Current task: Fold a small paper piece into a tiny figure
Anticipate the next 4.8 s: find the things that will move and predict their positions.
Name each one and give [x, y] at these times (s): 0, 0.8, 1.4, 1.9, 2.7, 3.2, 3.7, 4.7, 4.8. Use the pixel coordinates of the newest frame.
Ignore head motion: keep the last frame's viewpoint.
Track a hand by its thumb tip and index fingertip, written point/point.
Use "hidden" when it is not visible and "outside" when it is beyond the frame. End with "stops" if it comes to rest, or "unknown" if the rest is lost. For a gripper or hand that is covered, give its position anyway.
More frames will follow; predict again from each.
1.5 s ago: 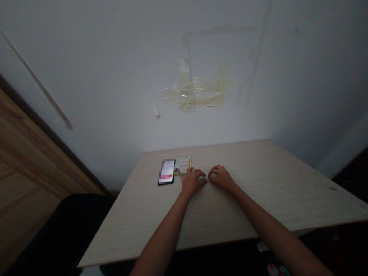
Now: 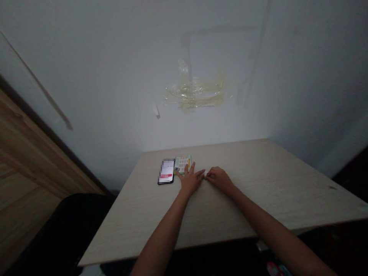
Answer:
left hand: [204, 175]/[204, 170] [201, 175]/[201, 175] [201, 176]/[201, 175] [201, 178]/[201, 174] [201, 180]/[201, 174] [201, 178]/[201, 177] [201, 178]/[202, 176] stops

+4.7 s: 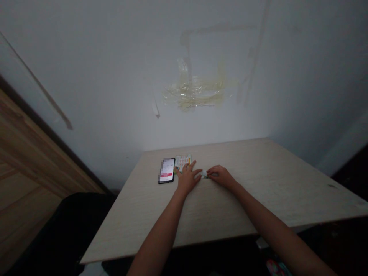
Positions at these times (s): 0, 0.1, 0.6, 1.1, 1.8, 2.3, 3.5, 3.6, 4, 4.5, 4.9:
right hand: [209, 176]/[207, 176] [209, 176]/[207, 175] [209, 176]/[207, 176] [210, 176]/[207, 175] [211, 174]/[209, 173] [211, 176]/[210, 176] [208, 169]/[207, 168] [208, 170]/[207, 169] [209, 174]/[208, 172] stops

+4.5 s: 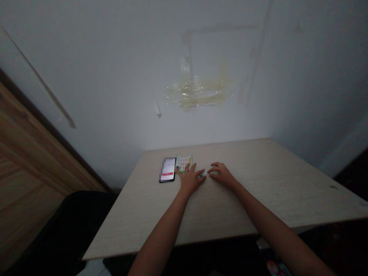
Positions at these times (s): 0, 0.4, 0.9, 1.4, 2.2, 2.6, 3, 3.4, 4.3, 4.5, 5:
small folded printed paper: [206, 174] [206, 174] [206, 175] [206, 175] [206, 174] [208, 173] [210, 166] [205, 173] stops
right hand: [211, 174]/[209, 173] [211, 173]/[209, 172] [210, 176]/[209, 172] [210, 176]/[207, 177] [211, 174]/[208, 172] [212, 174]/[210, 168] [214, 168]/[213, 168] [210, 174]/[208, 173] stops

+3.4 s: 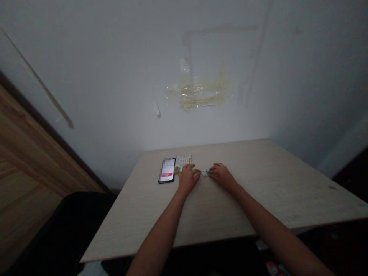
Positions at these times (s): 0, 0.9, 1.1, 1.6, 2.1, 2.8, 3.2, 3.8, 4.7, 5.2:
left hand: [200, 174]/[201, 172] [202, 176]/[201, 172] [203, 177]/[202, 171] [205, 178]/[203, 172] [205, 179]/[204, 172] [206, 179]/[205, 171] [205, 179]/[204, 171] [205, 178]/[204, 171] [201, 174]/[201, 174] [201, 174]/[200, 174]

